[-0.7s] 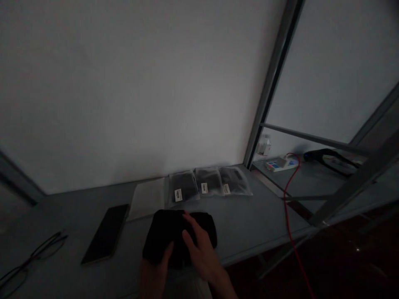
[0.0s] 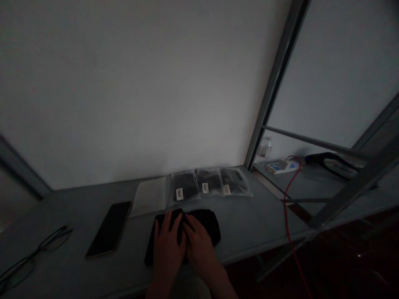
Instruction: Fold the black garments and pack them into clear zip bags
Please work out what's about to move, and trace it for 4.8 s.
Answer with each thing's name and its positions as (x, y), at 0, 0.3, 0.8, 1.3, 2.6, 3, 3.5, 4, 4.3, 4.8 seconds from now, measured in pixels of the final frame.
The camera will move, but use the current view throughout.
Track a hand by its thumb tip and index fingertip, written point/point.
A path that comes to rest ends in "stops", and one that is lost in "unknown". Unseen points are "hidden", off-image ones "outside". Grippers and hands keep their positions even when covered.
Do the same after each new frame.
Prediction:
black garment: (183, 235) (183, 235) (186, 234) (187, 235) (186, 234) (183, 235) (187, 230) (194, 227) (195, 229) (209, 240)
left hand: (179, 229)/(182, 213) (178, 229)/(182, 215) (175, 229)/(179, 216) (181, 226)/(182, 216) (182, 235)/(186, 222) (161, 234)/(149, 234) (178, 246)/(170, 232) (189, 241)/(201, 226) (193, 253)/(194, 224) (207, 224)/(200, 219)
right hand: (189, 237)/(180, 221) (190, 236)/(182, 219) (198, 233)/(190, 217) (193, 237)/(191, 218) (194, 237)/(191, 217) (194, 237)/(193, 216) (188, 242)/(186, 222) (215, 220)/(207, 219) (205, 227)/(205, 214) (210, 221)/(214, 211)

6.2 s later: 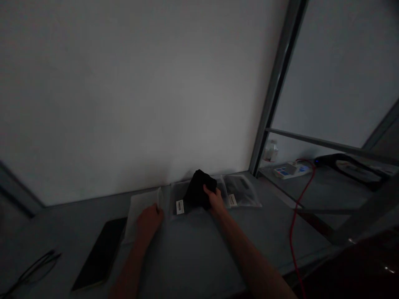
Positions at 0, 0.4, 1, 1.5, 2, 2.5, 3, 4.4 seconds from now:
black garment: (199, 190) (197, 192) (192, 206) (186, 214) (185, 221) (186, 214) (190, 206) (184, 218)
clear zip bag: (143, 213) (170, 201) (169, 206) (168, 210) (165, 206) (165, 201) (177, 194) (179, 215)
left hand: (160, 208)/(159, 213) (180, 208)/(182, 212) (175, 208)/(173, 213) (169, 205)/(169, 205) (168, 198)/(165, 210) (173, 204)/(171, 215) (174, 209)/(174, 216) (176, 200)/(164, 193)
right hand: (203, 184)/(204, 183) (201, 186)/(200, 183) (194, 205)/(194, 191) (193, 216)/(185, 195) (192, 226)/(176, 208) (186, 218)/(180, 194) (189, 201)/(192, 185) (188, 200)/(187, 193)

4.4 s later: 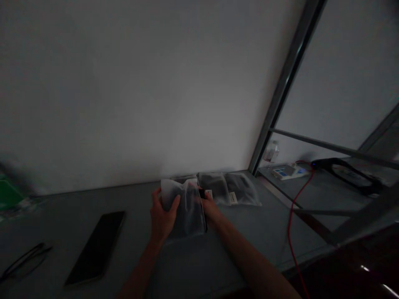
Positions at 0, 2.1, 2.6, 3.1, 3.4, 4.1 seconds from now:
black garment: (186, 213) hidden (158, 198) (154, 200) stops
clear zip bag: (182, 211) hidden (157, 198) (154, 200) stops
black garment: (195, 186) (195, 186) (195, 186) (205, 194) (200, 196) (200, 194)
clear zip bag with white label: (191, 184) (191, 184) (191, 184) (194, 194) (192, 196) (189, 194)
right hand: (191, 196)/(189, 189) (205, 186)/(203, 182) (199, 193)/(197, 189) (191, 195)/(193, 194) (191, 192)/(191, 196) (193, 196)/(196, 189)

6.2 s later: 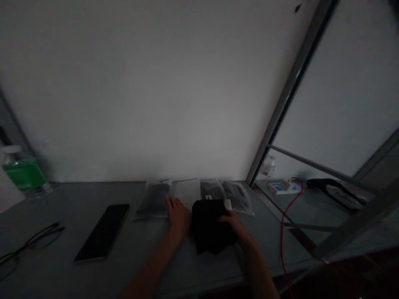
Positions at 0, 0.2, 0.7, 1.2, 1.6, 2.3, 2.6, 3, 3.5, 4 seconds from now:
black garment: hidden (211, 239) (204, 236) (192, 253) (189, 251) (188, 252) (187, 251) (184, 247) (190, 241) (187, 252)
left hand: (189, 212)/(184, 203) (186, 231)/(187, 209) (203, 256)/(199, 228) (171, 261)/(169, 239) (171, 270)/(179, 238) (151, 254)/(154, 232) (148, 238)/(159, 225) (151, 229)/(151, 216) (155, 272)/(162, 245) (166, 290)/(161, 252)

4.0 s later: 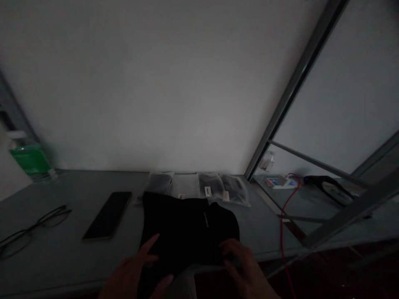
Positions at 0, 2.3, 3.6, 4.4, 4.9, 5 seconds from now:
left hand: (166, 265)/(162, 234) (137, 274)/(145, 262) (168, 217)/(183, 199) (162, 227)/(172, 219) (169, 233)/(171, 230) (170, 236)/(172, 230)
right hand: (227, 258)/(221, 254) (219, 253)/(207, 242) (196, 215)/(186, 199) (203, 226)/(198, 224) (218, 214)/(218, 201) (219, 215)/(219, 201)

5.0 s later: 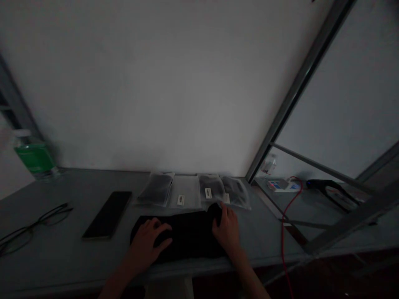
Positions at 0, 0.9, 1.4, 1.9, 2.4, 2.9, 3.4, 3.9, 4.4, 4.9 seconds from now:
left hand: (169, 238)/(171, 231) (167, 238)/(171, 227) (148, 229)/(132, 230) (149, 234)/(137, 225) (176, 231)/(186, 215) (180, 250)/(177, 228) (163, 247)/(153, 244) (172, 258)/(191, 237) (167, 272)/(183, 234) (180, 229)/(187, 219)
right hand: (219, 218)/(219, 203) (203, 235)/(206, 215) (202, 238)/(202, 220) (201, 238)/(202, 220) (185, 244)/(186, 226) (183, 248)/(190, 221) (173, 248)/(179, 227) (199, 222)/(188, 220) (190, 227)/(192, 225) (195, 232)/(191, 211)

